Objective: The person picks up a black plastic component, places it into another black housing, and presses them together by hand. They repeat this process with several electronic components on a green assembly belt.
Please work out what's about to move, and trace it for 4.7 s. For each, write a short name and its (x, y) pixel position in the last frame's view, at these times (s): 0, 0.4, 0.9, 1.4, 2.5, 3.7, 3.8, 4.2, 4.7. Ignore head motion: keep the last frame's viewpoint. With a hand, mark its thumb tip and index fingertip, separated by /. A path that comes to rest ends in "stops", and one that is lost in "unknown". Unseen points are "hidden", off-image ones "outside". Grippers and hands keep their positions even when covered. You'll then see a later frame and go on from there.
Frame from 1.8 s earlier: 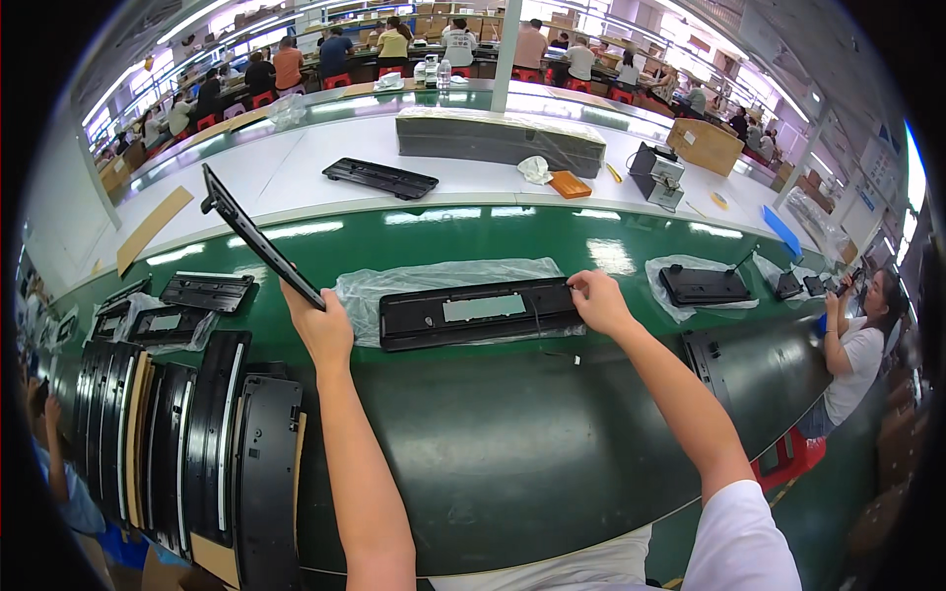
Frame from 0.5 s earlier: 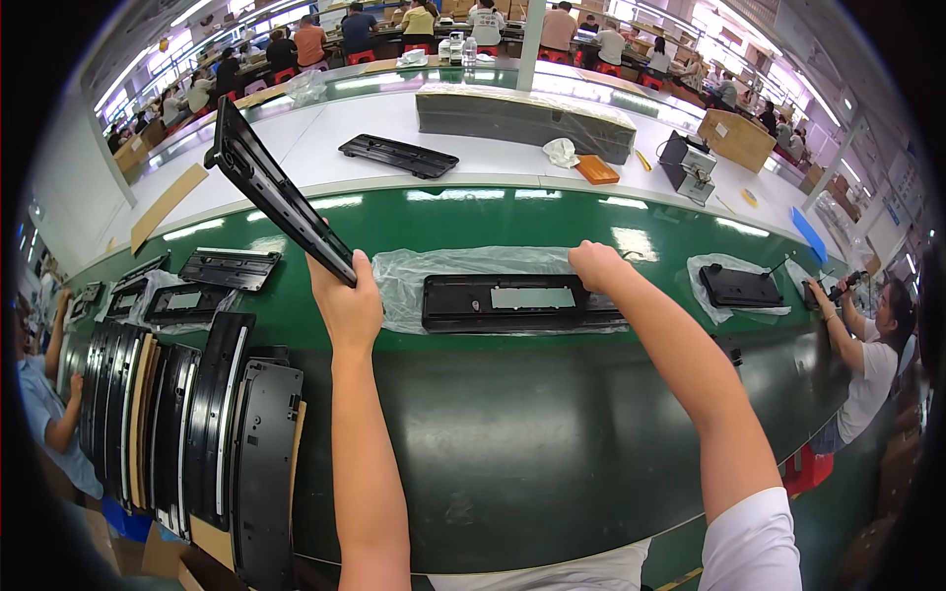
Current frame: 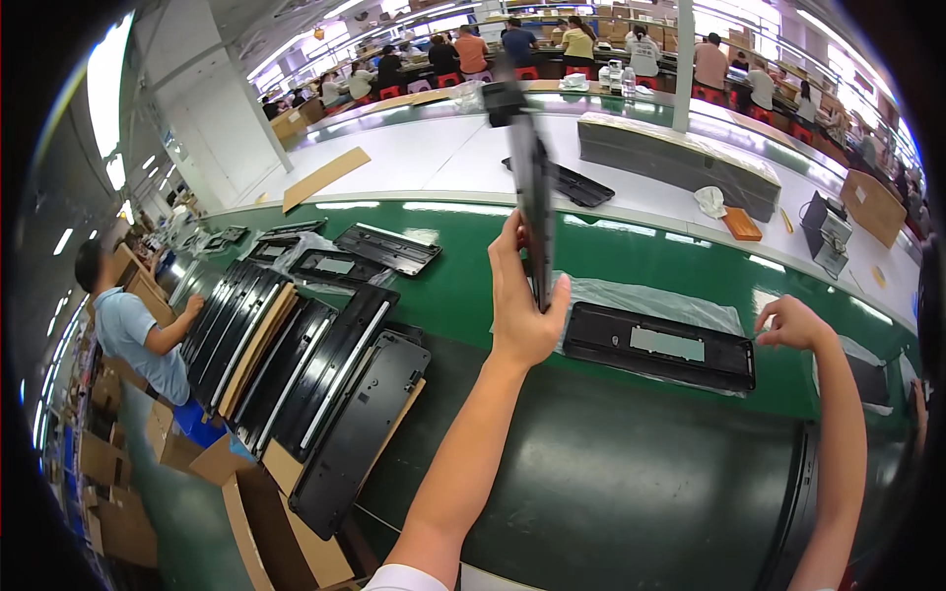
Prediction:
black plastic keyboard back cover: (529, 192) (718, 273) (785, 305) (786, 321) (746, 312) (733, 341) (728, 348) (715, 351) (712, 347)
left hand: (559, 278)/(520, 221) (612, 336)/(625, 242) (672, 308)/(709, 247) (674, 318)/(718, 264) (672, 327)/(691, 280) (672, 362)/(683, 315) (672, 366)/(683, 317) (676, 373)/(685, 317) (684, 374)/(688, 318)
right hand: (762, 344)/(765, 335) (770, 297)/(767, 290) (783, 305)/(776, 302) (774, 312)/(775, 301) (748, 324)/(751, 324) (764, 350)/(763, 339) (773, 348)/(769, 339) (767, 352)/(765, 343) (762, 353)/(763, 343)

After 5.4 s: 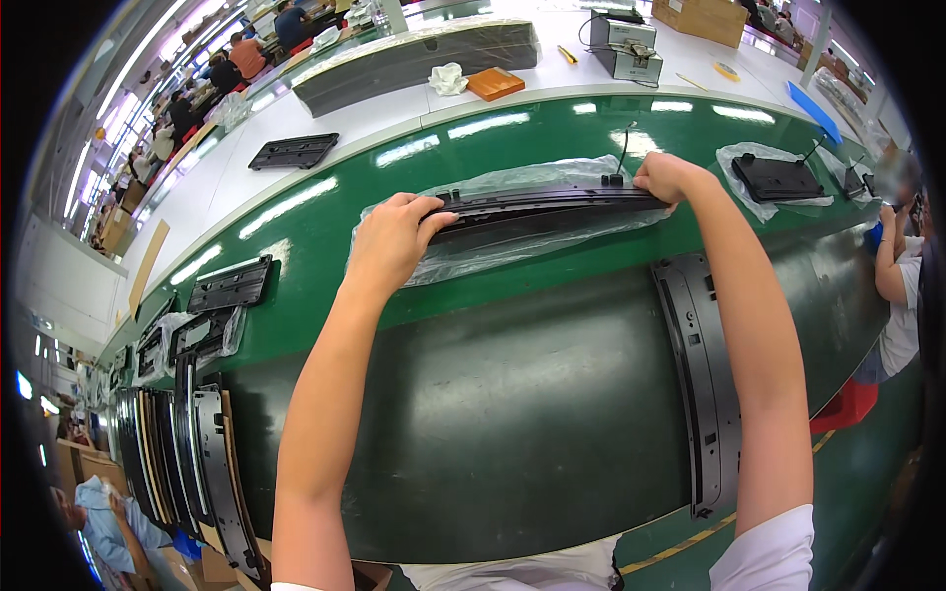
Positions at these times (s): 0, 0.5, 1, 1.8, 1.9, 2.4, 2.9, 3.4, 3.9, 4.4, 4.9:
black plastic keyboard back cover: (525, 198) (526, 199) (530, 214) (551, 226) (554, 223) stops
black plastic keyboard back cover: (229, 285) (229, 285) (229, 285) (229, 285) (229, 285) (229, 285) (246, 241) (248, 195) (167, 324) (85, 379) (73, 368)
left hand: (446, 217)/(435, 206) (452, 210)/(440, 203) (455, 242)/(441, 228) (394, 346)/(380, 317) (400, 345)/(385, 316) (414, 336)/(402, 307) (425, 329)/(415, 309) (287, 286)/(224, 253) (238, 328)/(155, 272) (203, 333)/(103, 294) (183, 336)/(103, 296)
right hand: (636, 181)/(638, 192) (641, 181)/(646, 193) (642, 183)/(643, 190) (536, 224)/(549, 186) (540, 223)/(552, 185) (327, 264)/(292, 249) (327, 183)/(336, 194) (431, 127)/(445, 118) (419, 157)/(416, 131) (328, 253)/(325, 249) (371, 235)/(365, 231)

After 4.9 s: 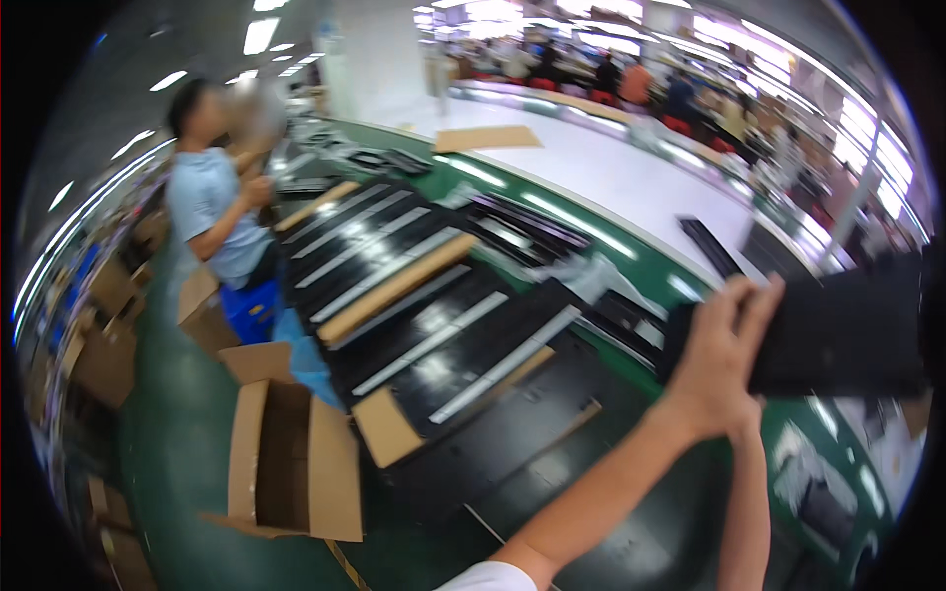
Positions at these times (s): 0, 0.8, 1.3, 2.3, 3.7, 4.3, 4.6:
black plastic keyboard back cover: (806, 332) (703, 249) (726, 267) (772, 297) (777, 391) (760, 409) (751, 415)
left hand: (752, 386)/(764, 276) (699, 326)/(684, 271) (712, 339)/(689, 266) (747, 356)/(732, 267) (750, 393)/(791, 368) (734, 411)/(767, 386) (726, 421)/(754, 393)
right hand: (735, 394)/(731, 385) (744, 426)/(745, 419) (759, 413)/(763, 407) (800, 381)/(808, 370) (800, 420)/(803, 414) (778, 443)/(782, 441) (778, 444)/(779, 437)

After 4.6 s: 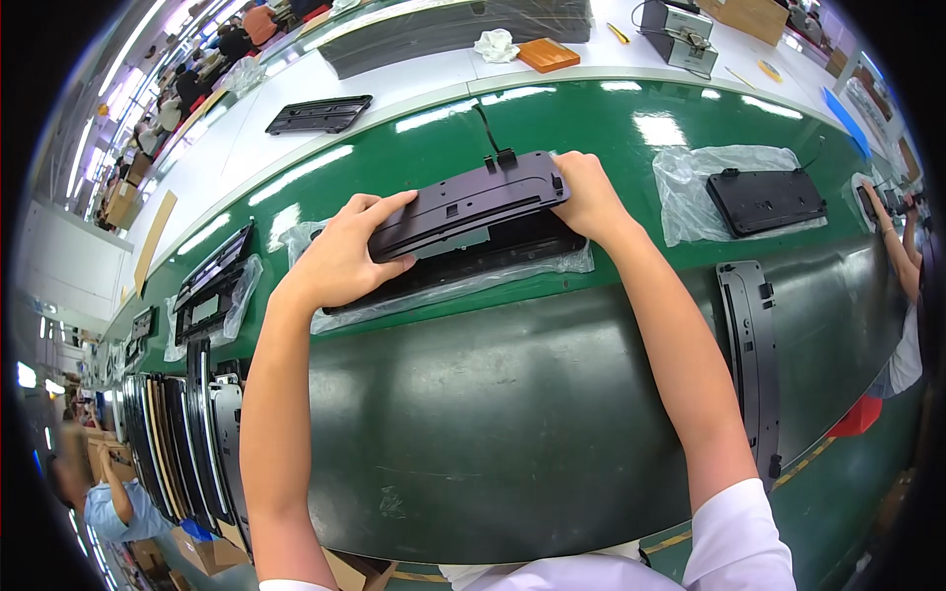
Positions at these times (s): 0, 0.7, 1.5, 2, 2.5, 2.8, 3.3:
black plastic keyboard back cover: (446, 211) (453, 232) (456, 226) (450, 209) (450, 209) (460, 221) (479, 233)
black keyboard housing with metal plate: (458, 259) (458, 259) (458, 259) (434, 243) (440, 228) (458, 246) (484, 264)
left hand: (402, 263)/(412, 194) (449, 280)/(436, 206) (403, 275)/(373, 220) (358, 244)/(344, 231) (367, 247)/(354, 233) (371, 276)/(355, 244) (360, 315)/(333, 281)
right hand: (547, 189)/(542, 181) (601, 213)/(581, 181) (584, 199)/(566, 175) (602, 170)/(580, 165) (619, 166)/(586, 166) (616, 175)/(588, 163) (516, 205)/(514, 189)

